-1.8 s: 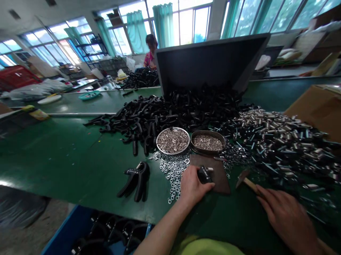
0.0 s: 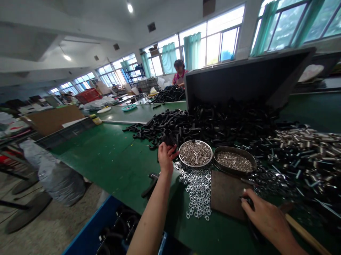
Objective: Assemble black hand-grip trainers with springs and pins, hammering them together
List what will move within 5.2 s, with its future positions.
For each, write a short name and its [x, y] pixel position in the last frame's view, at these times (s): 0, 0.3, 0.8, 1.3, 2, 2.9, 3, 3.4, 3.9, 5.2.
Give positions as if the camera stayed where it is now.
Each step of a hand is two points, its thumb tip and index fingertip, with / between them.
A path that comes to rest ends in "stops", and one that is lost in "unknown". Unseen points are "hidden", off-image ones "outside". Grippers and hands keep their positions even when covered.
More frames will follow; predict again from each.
wooden-handled hammer: [298, 228] [298, 228] [298, 228] [298, 228] [298, 228] hidden hidden hidden hidden outside
black grip handle with spring and adjuster: [251, 217] [246, 215] [247, 226] [246, 232] [241, 230] [234, 216] [234, 216] [234, 216] [234, 216] [236, 218]
black hooked grip handle: [169, 143] [199, 183] [214, 208] [221, 212] [221, 210] [217, 207] [217, 207] [217, 207] [217, 207] [222, 198]
left hand: [164, 143]/[167, 141] [201, 175]/[197, 163] [227, 208]/[228, 195] [241, 219]/[237, 203] [244, 224]/[225, 187] [199, 165]/[199, 161] [197, 162]/[196, 160] [196, 160]/[196, 160] [196, 157]/[197, 157] [226, 197]/[228, 199]
right hand: [244, 198]/[244, 200] [242, 196]/[240, 197] [248, 200]/[241, 202] [245, 205]/[240, 207] [233, 203]/[235, 211] [216, 168]/[215, 170] [207, 162]/[206, 164] [200, 158]/[200, 159] [222, 169]/[220, 171] [308, 239]/[316, 244]

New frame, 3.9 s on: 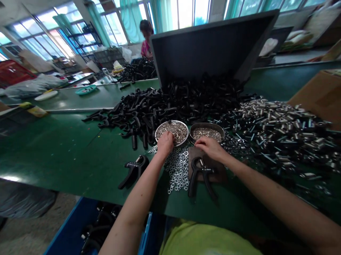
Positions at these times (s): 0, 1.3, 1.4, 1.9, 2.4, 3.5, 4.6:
wooden-handled hammer: hidden [268, 189] [253, 180] [252, 195] [226, 185] [240, 174] [240, 174]
black grip handle with spring and adjuster: [208, 182] [208, 183] [208, 183] [208, 183] [207, 185] [196, 174] [196, 172]
black hooked grip handle: [193, 178] [197, 169] [197, 169] [192, 172] [193, 173] [211, 177] [211, 178]
left hand: [173, 137]/[174, 137] [201, 168]/[202, 169] [202, 169]/[202, 172] [198, 176]/[193, 166] [195, 177]/[193, 174] [216, 185]/[212, 172] [204, 139]/[203, 137]
right hand: [196, 144]/[195, 147] [255, 183]/[259, 183] [246, 174]/[242, 170] [243, 176]/[236, 172] [222, 184]/[212, 174] [222, 145]/[218, 144] [215, 146]/[214, 146]

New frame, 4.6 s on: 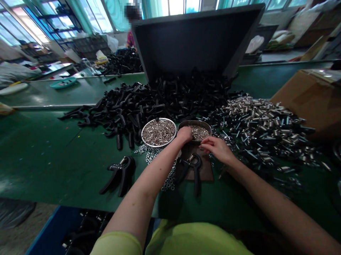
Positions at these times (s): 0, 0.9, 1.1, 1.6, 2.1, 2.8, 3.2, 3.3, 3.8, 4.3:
wooden-handled hammer: [224, 171] hidden hidden hidden hidden hidden hidden hidden hidden [232, 162]
left hand: [191, 137]/[191, 135] [190, 135]/[185, 136] [187, 147]/[183, 149] [195, 166]/[192, 164] [195, 165]/[191, 165] [195, 166]/[192, 164] [195, 167]/[192, 165] [195, 167]/[192, 165] [191, 172]/[193, 161] [185, 174]/[192, 163]
right hand: [201, 145]/[200, 144] [194, 154]/[193, 154] [194, 155]/[194, 154] [194, 155]/[194, 154] [194, 154]/[193, 155] [194, 156]/[193, 155] [193, 156]/[194, 155] [193, 156]/[195, 156] [217, 167]/[215, 161] [229, 168]/[223, 155]

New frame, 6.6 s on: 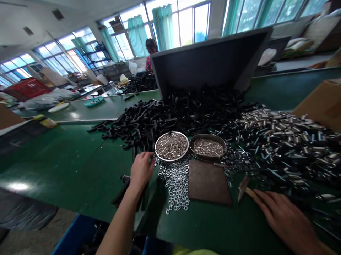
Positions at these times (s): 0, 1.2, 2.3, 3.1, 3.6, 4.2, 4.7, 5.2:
wooden-handled hammer: [259, 200] [284, 223] stops
black grip handle: hidden [176, 136] [168, 217] [194, 205] [207, 213] [206, 216] [210, 212] [211, 204]
silver coil spring: hidden hidden [214, 207] [212, 198] [215, 201] [213, 196] [213, 187] [218, 191]
left hand: [154, 157]/[154, 154] [181, 140]/[175, 134] [168, 219]/[170, 213] [206, 210]/[204, 204] [224, 212]/[215, 207] [218, 210]/[214, 211] [207, 187]/[218, 202] [218, 201]/[217, 207]
right hand: [259, 201]/[252, 193] [249, 140]/[249, 142] [216, 207]/[215, 204] [210, 199]/[208, 194] [215, 201]/[209, 199] [237, 168]/[238, 169] [215, 192]/[215, 194] [218, 173]/[215, 179]

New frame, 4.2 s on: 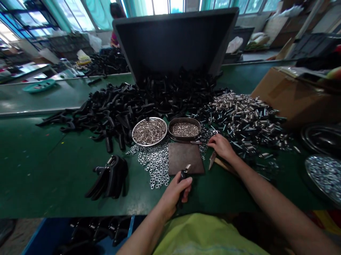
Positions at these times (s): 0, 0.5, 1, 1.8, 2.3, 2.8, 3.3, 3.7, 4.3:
black grip handle: [182, 184] [185, 180] [186, 174] [176, 176] [173, 174] [170, 165] [180, 169] stops
silver coil spring: [188, 167] [188, 160] [192, 162] [172, 157] [167, 158] [172, 152] [183, 158] [183, 159] hidden
adjustment screw with black knob: hidden hidden hidden [189, 160] [180, 168] [182, 163] hidden hidden hidden
left hand: [192, 177]/[190, 179] [183, 161]/[193, 171] [192, 170]/[192, 176] [174, 158]/[178, 166] [172, 161]/[174, 166] [177, 160]/[170, 159] [187, 176]/[179, 163] stops
right hand: [209, 143]/[209, 144] [189, 164]/[190, 165] [192, 149]/[191, 154] [192, 161]/[187, 156] [179, 168]/[176, 161] [182, 159]/[180, 161] [161, 136]/[161, 137] [153, 136]/[154, 136] [178, 156]/[179, 154]

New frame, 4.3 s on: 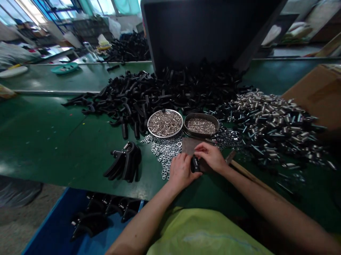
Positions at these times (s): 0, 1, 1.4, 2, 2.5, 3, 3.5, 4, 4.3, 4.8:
wooden-handled hammer: [256, 181] [256, 181] [256, 181] [256, 181] [249, 174] [243, 168] [226, 164] [232, 166] [252, 175] [251, 175]
black grip handle: [194, 166] [195, 167] [195, 165] [192, 166] [197, 157] [195, 163] [195, 163] [196, 162] [194, 157] [209, 170]
silver coil spring: hidden [200, 156] [201, 155] [195, 149] [199, 146] [203, 155] [202, 155] [203, 154] [202, 148] hidden
adjustment screw with black knob: hidden hidden hidden [187, 154] [193, 160] [198, 166] [199, 166] [199, 166] [201, 159] hidden
left hand: [200, 174]/[194, 160] [201, 175]/[198, 156] [202, 171]/[196, 155] [183, 150]/[191, 154] [202, 159]/[198, 149] [202, 172]/[195, 157] [201, 173]/[196, 158] [201, 173]/[195, 158] [205, 163]/[193, 152] [152, 121]/[158, 121]
right hand: [195, 152]/[195, 150] [208, 128]/[207, 128] [208, 124]/[206, 125] [199, 155]/[199, 155] [202, 153]/[200, 153] [231, 166]/[233, 160] [225, 166]/[216, 156] [230, 170]/[223, 159] [239, 174]/[237, 162] [210, 156]/[206, 156]

